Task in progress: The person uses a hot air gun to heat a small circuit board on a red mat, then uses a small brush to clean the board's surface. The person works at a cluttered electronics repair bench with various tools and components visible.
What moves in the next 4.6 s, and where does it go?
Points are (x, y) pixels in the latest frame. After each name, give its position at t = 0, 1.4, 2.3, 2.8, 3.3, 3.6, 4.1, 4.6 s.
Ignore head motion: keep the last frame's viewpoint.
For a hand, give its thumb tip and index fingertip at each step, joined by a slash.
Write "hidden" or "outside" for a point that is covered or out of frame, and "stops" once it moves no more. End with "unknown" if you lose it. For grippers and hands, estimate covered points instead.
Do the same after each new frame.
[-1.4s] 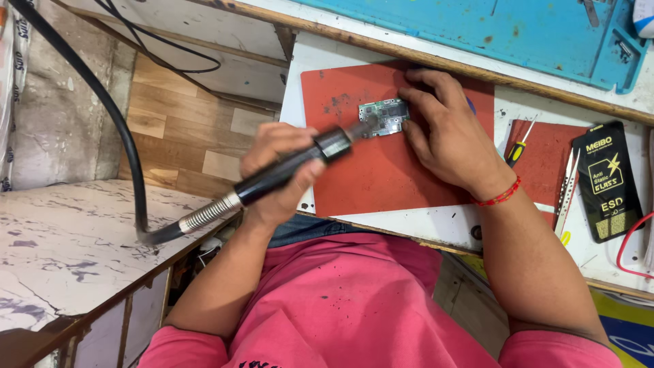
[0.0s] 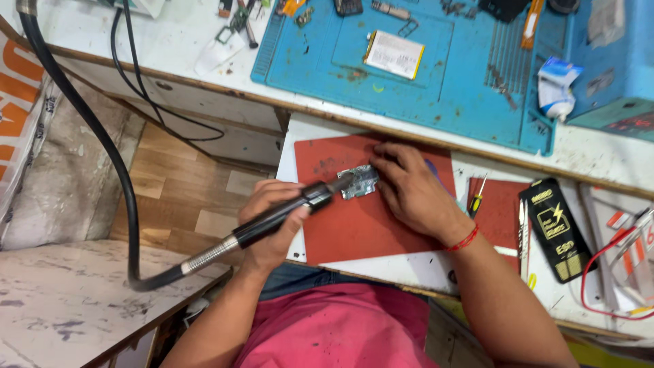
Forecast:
black hot air gun: (274, 218) (267, 221) (271, 221) (272, 220) (257, 224) (267, 230) (266, 236) (265, 228)
left hand: (308, 209)/(297, 197) (298, 208)/(285, 198) (302, 209)/(289, 197) (304, 209)/(291, 197) (285, 208)/(279, 200) (300, 219)/(290, 207) (295, 220)/(287, 211) (292, 215)/(283, 205)
right hand: (380, 183)/(372, 158) (378, 184)/(370, 159) (376, 187)/(367, 162) (375, 186)/(366, 162) (367, 202)/(358, 164) (363, 200)/(360, 166) (371, 196)/(363, 164) (383, 186)/(371, 160)

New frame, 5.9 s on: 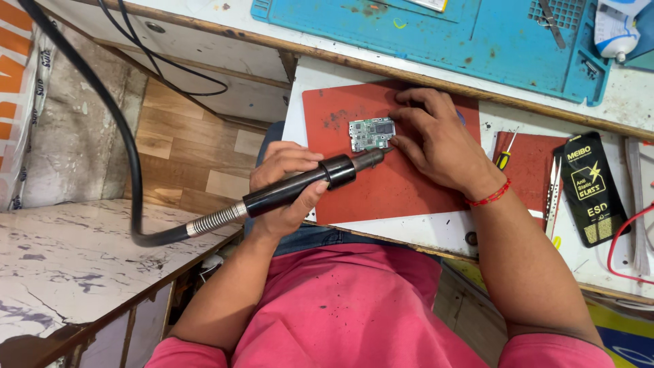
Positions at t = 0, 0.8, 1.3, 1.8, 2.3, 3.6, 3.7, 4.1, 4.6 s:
black hot air gun: (290, 189) (285, 176) (286, 184) (278, 185) (283, 184) (287, 189) (280, 186) (292, 182) (269, 184)
left hand: (328, 182)/(315, 167) (319, 167)/(305, 153) (320, 175)/(306, 160) (313, 176)/(301, 162) (318, 175)/(306, 161) (322, 181)/(309, 166) (313, 172)/(303, 162) (329, 177)/(314, 160) (298, 164)/(291, 159)
right hand: (396, 141)/(394, 113) (394, 145)/(388, 119) (388, 155)/(385, 108) (393, 149)/(386, 111) (398, 141)/(390, 105) (394, 139)/(388, 114) (394, 139)/(388, 114) (395, 140)/(389, 115) (382, 154)/(381, 116)

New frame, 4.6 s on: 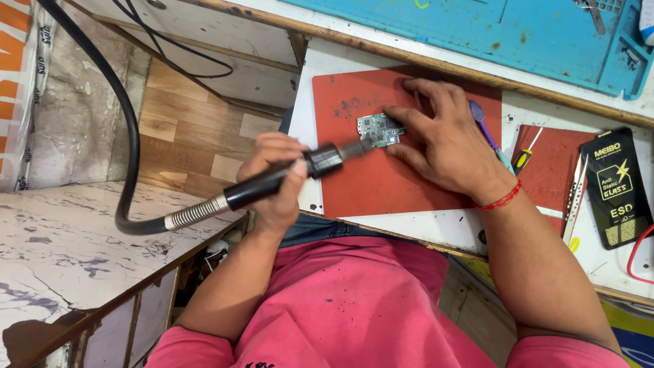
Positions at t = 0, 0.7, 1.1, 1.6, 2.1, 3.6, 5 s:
black hot air gun: (274, 181) (273, 179) (286, 195) (295, 187) (296, 188) (275, 175) (265, 169)
left hand: (304, 161)/(296, 155) (303, 161)/(292, 151) (323, 185)/(314, 171) (331, 182)/(318, 165) (336, 185)/(321, 166) (307, 158)/(295, 148) (291, 150)/(284, 142)
right hand: (391, 150)/(392, 110) (395, 139)/(397, 102) (403, 142)/(400, 99) (410, 145)/(395, 109) (405, 140)/(395, 110) (398, 146)/(392, 105) (403, 139)/(401, 98)

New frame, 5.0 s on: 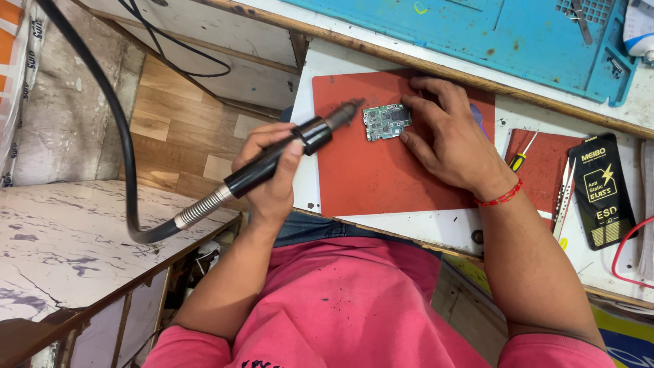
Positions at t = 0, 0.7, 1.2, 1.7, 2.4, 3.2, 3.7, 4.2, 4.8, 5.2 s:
black hot air gun: (269, 164) (283, 164) (292, 166) (291, 182) (289, 179) (290, 180) (298, 186) (294, 176) (292, 180) (285, 169)
small green circuit board: (386, 121) (384, 128) (380, 132) (381, 129) (381, 131) (389, 128) (389, 131) (402, 134) (396, 132) (393, 131)
left hand: (295, 145)/(288, 137) (321, 151)/(302, 135) (331, 160)/(313, 143) (331, 178)/(316, 161) (326, 172)/(312, 155) (326, 170)/(312, 156) (333, 184)/(321, 169) (323, 167)/(314, 157) (324, 170)/(315, 157) (322, 166)/(311, 151)
right hand: (406, 138)/(405, 97) (407, 136)/(403, 107) (406, 138)/(401, 110) (406, 136)/(404, 108) (406, 138)/(402, 107) (407, 147)/(405, 111) (413, 145)/(406, 112) (424, 148)/(417, 116) (421, 146)/(415, 114) (418, 141)/(408, 108)

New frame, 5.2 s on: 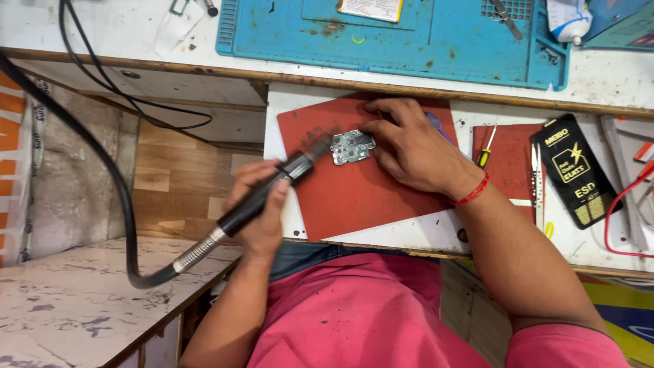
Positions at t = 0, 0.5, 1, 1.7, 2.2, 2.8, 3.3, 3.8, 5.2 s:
black hot air gun: (257, 200) (250, 204) (250, 202) (253, 204) (253, 202) (268, 215) (266, 215) (268, 218) (238, 207)
small green circuit board: (353, 146) (349, 148) (347, 149) (347, 151) (345, 150) (342, 153) stops
left hand: (290, 192)/(280, 179) (282, 188)/(272, 180) (283, 190)/(271, 178) (286, 193)/(275, 183) (290, 191)/(275, 179) (295, 200)/(281, 185) (292, 199)/(279, 186) (297, 203)/(282, 188) (264, 185)/(256, 179)
right hand: (378, 151)/(361, 124) (373, 153)/(360, 129) (370, 156)/(358, 133) (369, 156)/(359, 132) stops

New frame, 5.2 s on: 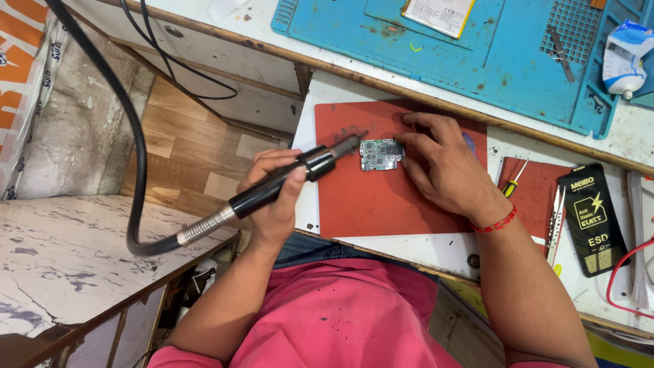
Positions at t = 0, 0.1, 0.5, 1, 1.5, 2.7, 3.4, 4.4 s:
black hot air gun: (273, 187) (281, 190) (265, 193) (289, 192) (286, 184) (298, 198) (294, 198) (310, 197)
left hand: (303, 171)/(295, 163) (313, 177)/(303, 168) (296, 174)/(290, 170) (329, 184)/(312, 169) (321, 179)/(308, 166) (332, 190)/(317, 174) (327, 188)/(313, 173) (344, 190)/(329, 174)

